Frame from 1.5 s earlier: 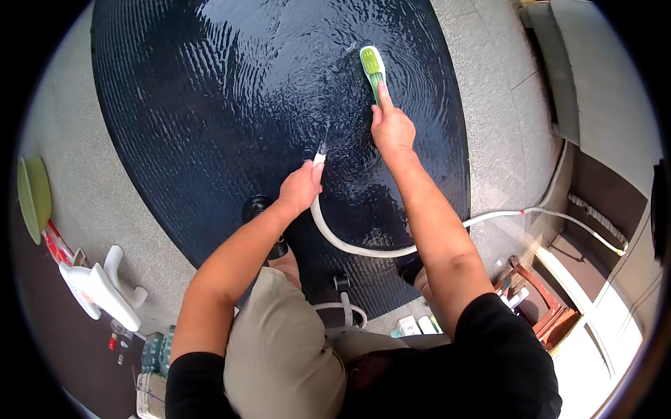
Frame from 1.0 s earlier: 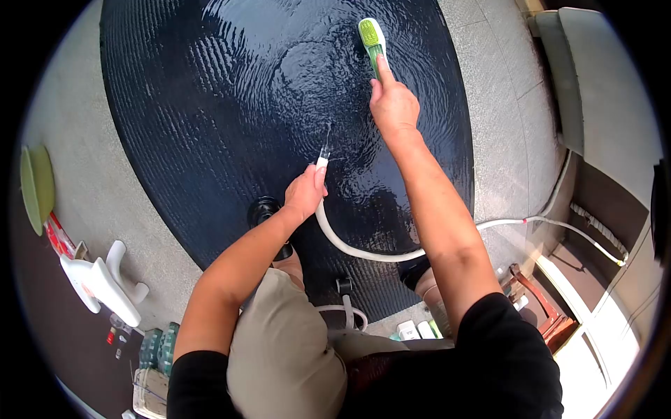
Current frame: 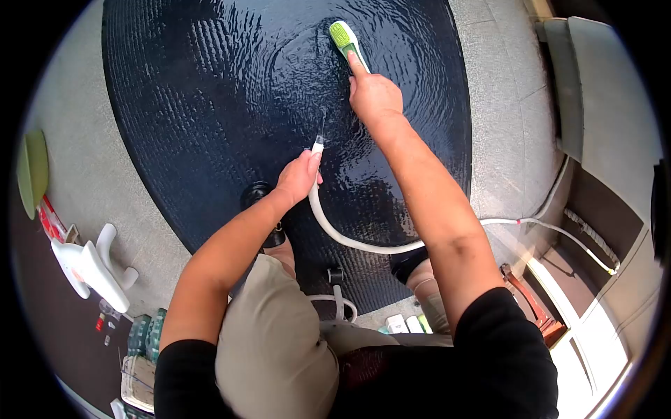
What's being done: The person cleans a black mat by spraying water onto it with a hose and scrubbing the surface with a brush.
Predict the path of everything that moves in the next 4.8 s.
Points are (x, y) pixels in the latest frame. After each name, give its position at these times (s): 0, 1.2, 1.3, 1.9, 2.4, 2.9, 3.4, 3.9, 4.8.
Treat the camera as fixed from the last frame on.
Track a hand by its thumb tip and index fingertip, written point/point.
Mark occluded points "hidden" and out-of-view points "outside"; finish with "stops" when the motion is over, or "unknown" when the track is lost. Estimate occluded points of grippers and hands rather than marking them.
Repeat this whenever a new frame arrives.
green and white scrub brush: (348, 46) (370, 131) (368, 120) (354, 63) (369, 121) (390, 164) (393, 153) (402, 151) (430, 55)
white water hose: (350, 244) (349, 243) (349, 242) (350, 243) (350, 243) (353, 238) (353, 234) (361, 228) (366, 224)
left hand: (317, 155)/(314, 166) (317, 154)/(314, 165) (317, 154)/(314, 166) (318, 154)/(314, 166) (318, 154)/(314, 165) (328, 147)/(321, 159) (336, 142)/(323, 151) (349, 121)/(335, 132) (365, 113)/(344, 124)
right hand: (353, 83)/(352, 59) (378, 173)/(377, 143) (375, 161)/(374, 131) (362, 98)/(361, 76) (378, 162)/(377, 133) (389, 202)/(391, 175) (382, 193)/(391, 168) (390, 192)/(398, 166) (408, 86)/(417, 68)

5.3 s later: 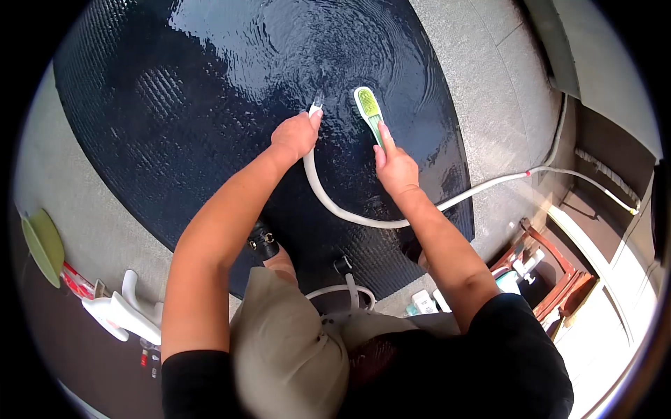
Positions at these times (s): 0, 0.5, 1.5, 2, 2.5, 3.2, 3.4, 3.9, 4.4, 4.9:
green and white scrub brush: (371, 114) (377, 157) (377, 157) (377, 157) (377, 157) (385, 162) (380, 146) (371, 156) (372, 169) (372, 169)
white water hose: (348, 217) (345, 219) (348, 219) (352, 219) (371, 218) (343, 223) stops
left hand: (318, 113)/(308, 129) (319, 125)/(305, 133) (320, 125)/(304, 132) (328, 127)/(315, 134) (402, 100)/(380, 109) (321, 129)/(306, 136) stops
right hand: (377, 150)/(384, 123) (341, 96)/(345, 91) (452, 66)/(449, 68) (431, 75)/(426, 68) (428, 66)/(419, 59) (382, 199)/(391, 171) (375, 181)/(383, 157) (367, 193)/(371, 169) (354, 96)/(356, 92) (349, 91)/(348, 89)

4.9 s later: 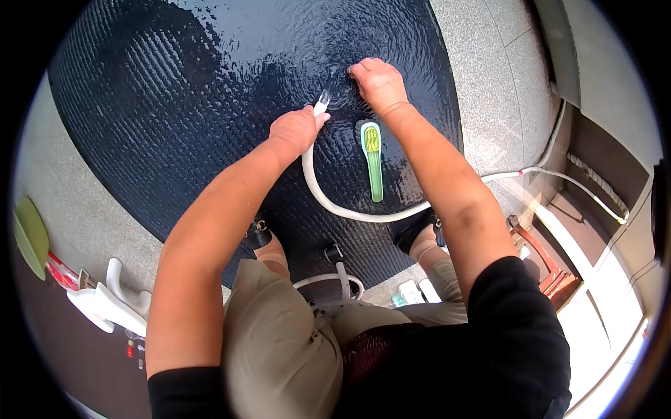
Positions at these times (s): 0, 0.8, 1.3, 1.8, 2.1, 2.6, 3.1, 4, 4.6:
green and white scrub brush: (373, 158) (373, 158) (373, 158) (368, 102) (357, 61) (345, 13) (362, 5) (408, 126) (426, 121)
white water hose: (345, 214) (370, 201) (367, 200) (343, 207) (346, 207) (349, 206) (354, 208) (355, 203) (355, 200)
left hand: (327, 115)/(306, 121) (409, 97)/(382, 96) (386, 85)/(359, 87) (323, 112)/(301, 110) (326, 108)/(303, 108) (324, 110)/(302, 110) (337, 105)/(314, 101) (345, 99)/(321, 97) (348, 102)/(325, 99)
right hand: (357, 76)/(356, 73) (424, 57)/(419, 53) (433, 85)/(423, 85) (372, 137)/(375, 110) (361, 93)/(365, 70) (345, 42)/(349, 20) (363, 28)/(367, 10) (407, 155)/(409, 131) (426, 148)/(425, 126)

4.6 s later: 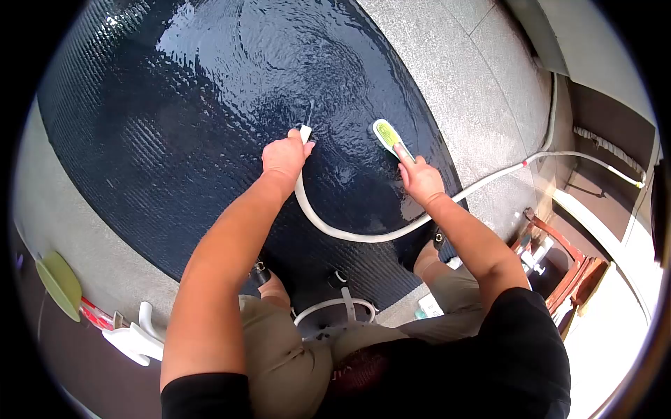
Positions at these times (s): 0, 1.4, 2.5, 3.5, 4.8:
green and white scrub brush: (393, 142) (357, 27) (417, 100) (383, 88) (388, 151)
left hand: (313, 144)/(292, 145) (328, 141)/(309, 142) stops
right hand: (401, 168)/(395, 147) (367, 51)/(362, 34) (427, 125)/(422, 105) (393, 117)/(388, 95) (366, 29)/(366, 27)

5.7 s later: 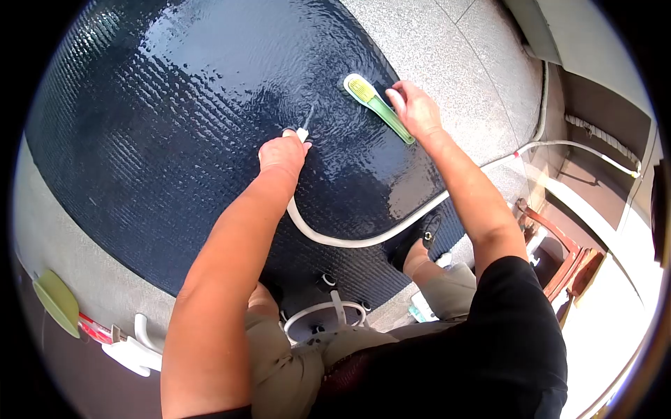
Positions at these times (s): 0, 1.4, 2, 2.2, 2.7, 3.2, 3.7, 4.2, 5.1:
green and white scrub brush: (376, 105) (376, 105) (376, 105) (376, 105) (376, 105) (376, 105) (376, 105) (370, 152) (349, 153)
white water hose: (331, 242) (329, 242) (331, 242) (331, 242) (331, 241) (331, 242) (342, 242) (331, 253) (313, 264)
left hand: (307, 143)/(286, 146) (308, 143)/(286, 146) (308, 143)/(286, 145) (310, 145)/(287, 146) (309, 144)/(287, 145) (309, 144)/(288, 145) (341, 133)/(316, 132) (310, 151)/(295, 153) (267, 194)/(263, 194)
right hand: (389, 100)/(395, 81) (360, 66)/(358, 63) (422, 52)/(426, 50) (378, 70)/(379, 67) (356, 68)/(359, 64) (427, 46)/(425, 41) (392, 54)/(386, 52) (372, 135)/(383, 126) (345, 173)/(339, 166)

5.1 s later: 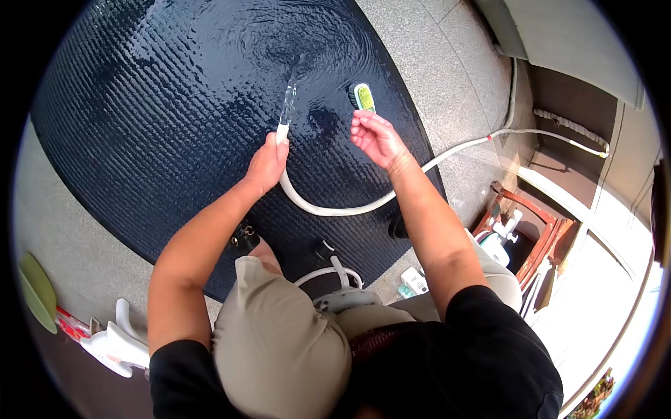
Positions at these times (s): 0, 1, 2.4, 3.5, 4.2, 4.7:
green and white scrub brush: (365, 102) (365, 102) (379, 84) (304, 102) (292, 131) (255, 114)
white water hose: (324, 212) (366, 202) (324, 205) (306, 200) (299, 200) (287, 186)
left hand: (285, 141)/(278, 145) (419, 94)/(398, 92) (283, 144)/(285, 143) (247, 137)/(255, 142) (231, 149)/(239, 154) (217, 135)/(229, 146)
right hand: (361, 118)/(356, 113) (435, 62)/(417, 52) (387, 112)/(386, 92) (322, 136)/(317, 111) (311, 163)/(302, 141) (278, 146)/(267, 123)

